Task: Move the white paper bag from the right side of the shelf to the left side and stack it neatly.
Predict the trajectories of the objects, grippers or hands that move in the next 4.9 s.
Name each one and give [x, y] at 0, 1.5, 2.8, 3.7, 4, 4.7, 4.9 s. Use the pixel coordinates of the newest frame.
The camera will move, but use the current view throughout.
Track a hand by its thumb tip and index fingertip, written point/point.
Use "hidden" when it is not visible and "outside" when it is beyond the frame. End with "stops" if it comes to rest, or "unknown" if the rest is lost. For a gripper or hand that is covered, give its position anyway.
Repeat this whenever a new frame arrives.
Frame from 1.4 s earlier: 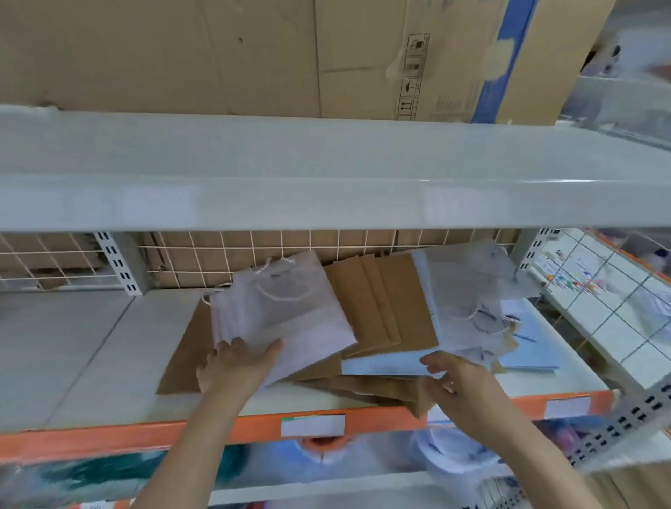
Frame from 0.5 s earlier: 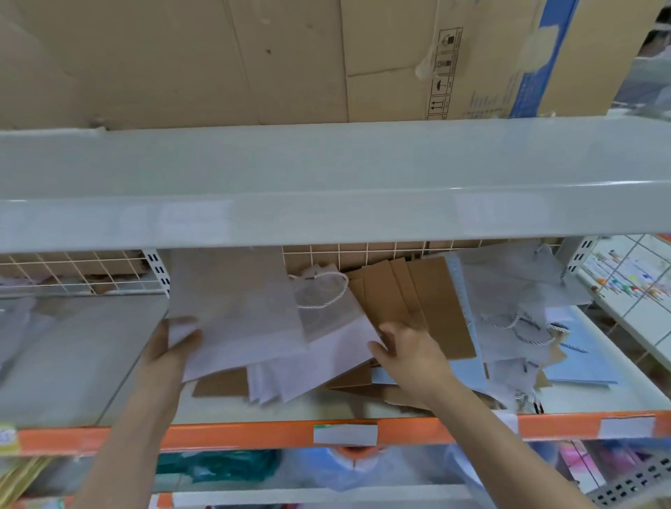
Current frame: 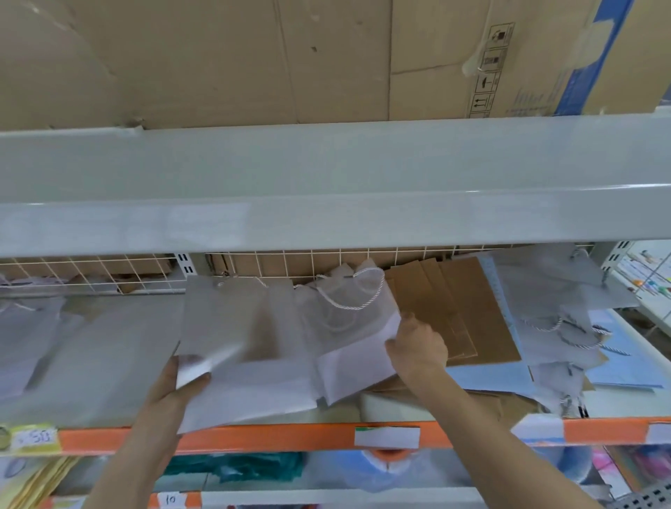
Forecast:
translucent white bag with rope handles: [246, 352] outside outside hidden hidden hidden hidden
translucent white bag with rope handles: [351, 336] [237, 363] [125, 342] [40, 357] [31, 358] [23, 342] [23, 342]
left hand: [210, 375]/[208, 360] outside outside outside outside outside [10, 426]/[24, 408]
right hand: [394, 336]/[402, 324] [242, 410]/[237, 392] [100, 363]/[103, 345] [2, 370]/[40, 354] outside/[36, 355] [89, 432]/[114, 403] [153, 467]/[175, 435]

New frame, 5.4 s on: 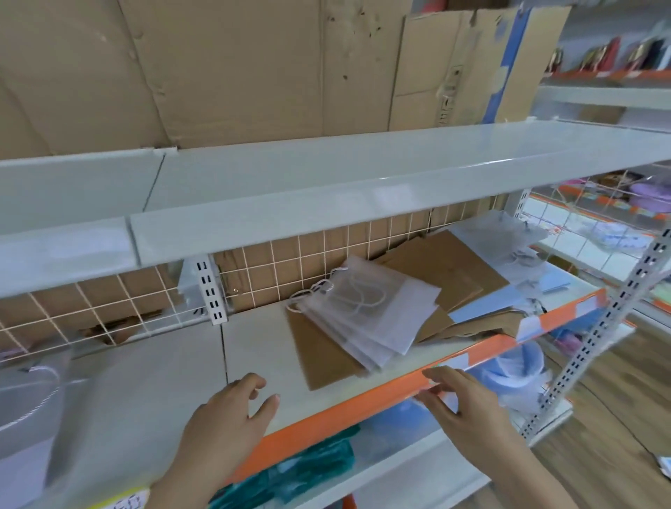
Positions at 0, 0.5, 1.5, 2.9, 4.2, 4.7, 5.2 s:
translucent white bag with rope handles: [377, 302] [377, 302] [369, 305] [247, 420] outside outside hidden
translucent white bag with rope handles: hidden hidden hidden [350, 303] [198, 367] [134, 386] [23, 434]
left hand: [278, 389]/[271, 378] [326, 345]/[317, 344] [373, 320]/[368, 329] [207, 464]/[208, 447] outside outside outside
right hand: [420, 393]/[417, 374] [439, 339]/[436, 329] [459, 308]/[452, 305] [405, 309]/[398, 291] [236, 365]/[226, 350] [150, 395]/[149, 375] [20, 459]/[48, 422]

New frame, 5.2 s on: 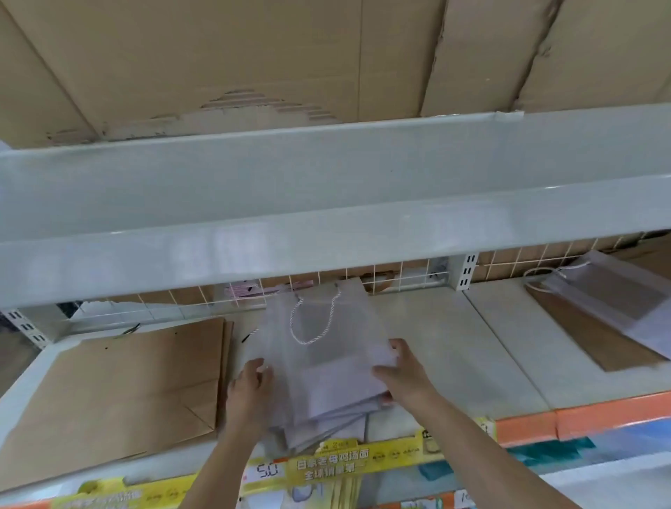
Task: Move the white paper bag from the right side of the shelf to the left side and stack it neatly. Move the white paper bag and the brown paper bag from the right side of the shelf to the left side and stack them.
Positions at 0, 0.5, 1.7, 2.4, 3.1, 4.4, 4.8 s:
translucent white bag with rope handles: [327, 352] [321, 356] [309, 359] stops
translucent white bag with rope handles: [619, 299] [619, 299] [619, 299] [619, 299] [619, 299] outside outside
brown paper bag: hidden hidden outside outside outside [670, 299] [645, 300]
left hand: [267, 369]/[263, 361] [298, 376]/[261, 353] [491, 383]/[467, 356] [657, 367]/[619, 348] [667, 307]/[633, 298] [670, 330]/[669, 321] outside
right hand: [377, 370]/[380, 346] [355, 386]/[364, 359] [626, 396]/[606, 365] outside outside outside outside

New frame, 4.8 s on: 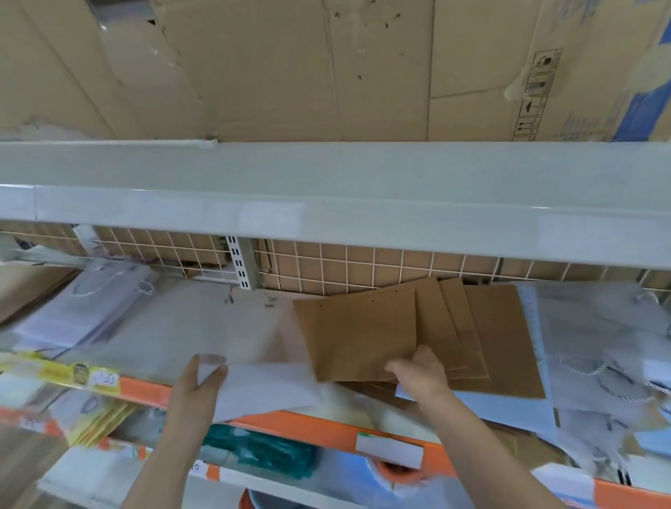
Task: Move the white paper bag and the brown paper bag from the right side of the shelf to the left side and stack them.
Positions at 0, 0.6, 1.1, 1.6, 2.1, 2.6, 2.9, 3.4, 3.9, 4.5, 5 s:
translucent white bag with rope handles: [255, 352] [189, 348] [55, 356] [40, 335] [38, 301] [78, 303] [72, 300] [71, 309] stops
brown paper bag: [359, 336] [353, 327] [291, 339] [265, 324] [253, 306] [226, 317] [208, 318] [177, 304] [103, 301] [64, 311] [64, 311]
left hand: [222, 366]/[229, 361] [153, 363]/[142, 348] [27, 371]/[21, 353] [13, 358]/[16, 346] [17, 319]/[19, 315] [58, 314]/[48, 315] [66, 315]/[55, 306] [34, 312]/[37, 307] outside outside outside
right hand: [390, 366]/[404, 359] [404, 358]/[405, 333] [306, 392]/[309, 365] [268, 362]/[269, 338] [247, 328]/[246, 312] [182, 350]/[193, 335] [158, 349]/[154, 332] [134, 319]/[135, 304] [55, 301]/[56, 289] outside/[19, 302] outside/[16, 298]

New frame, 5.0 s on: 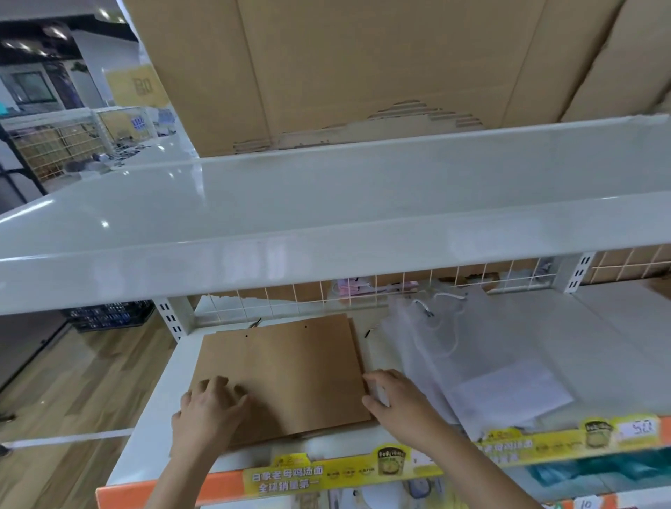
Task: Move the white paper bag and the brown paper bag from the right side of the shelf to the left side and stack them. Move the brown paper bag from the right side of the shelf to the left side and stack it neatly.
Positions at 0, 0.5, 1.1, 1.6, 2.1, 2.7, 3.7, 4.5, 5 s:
brown paper bag: [280, 380] [207, 365] stops
left hand: [249, 391]/[228, 381] [381, 371]/[379, 368] [591, 394]/[575, 389] outside outside outside outside outside outside
right hand: [363, 391]/[361, 371] [502, 390]/[493, 376] outside outside outside outside outside outside outside

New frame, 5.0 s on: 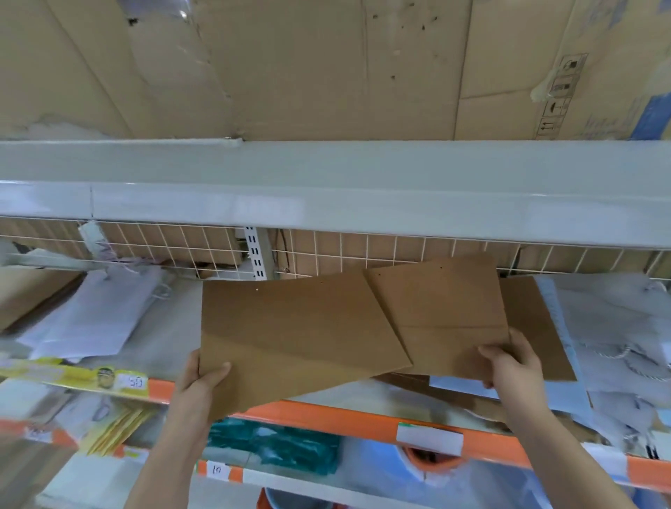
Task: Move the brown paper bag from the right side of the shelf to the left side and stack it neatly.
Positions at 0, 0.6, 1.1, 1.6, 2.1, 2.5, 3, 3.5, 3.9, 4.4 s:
brown paper bag: [294, 341] [120, 355] [38, 345] outside outside outside outside outside hidden hidden
brown paper bag: [440, 318] [294, 332] [217, 313] [181, 285] [97, 280] [62, 287] [61, 270] outside outside outside
left hand: [230, 364]/[221, 345] [44, 380]/[43, 359] outside outside outside outside outside outside outside outside
right hand: [484, 346]/[487, 324] [334, 370]/[343, 344] [254, 339]/[260, 320] [222, 306]/[225, 287] [133, 308]/[132, 288] [86, 315]/[99, 297] [88, 293]/[87, 277] [27, 296]/[28, 281] [16, 304]/[44, 289] [8, 304]/[33, 294]

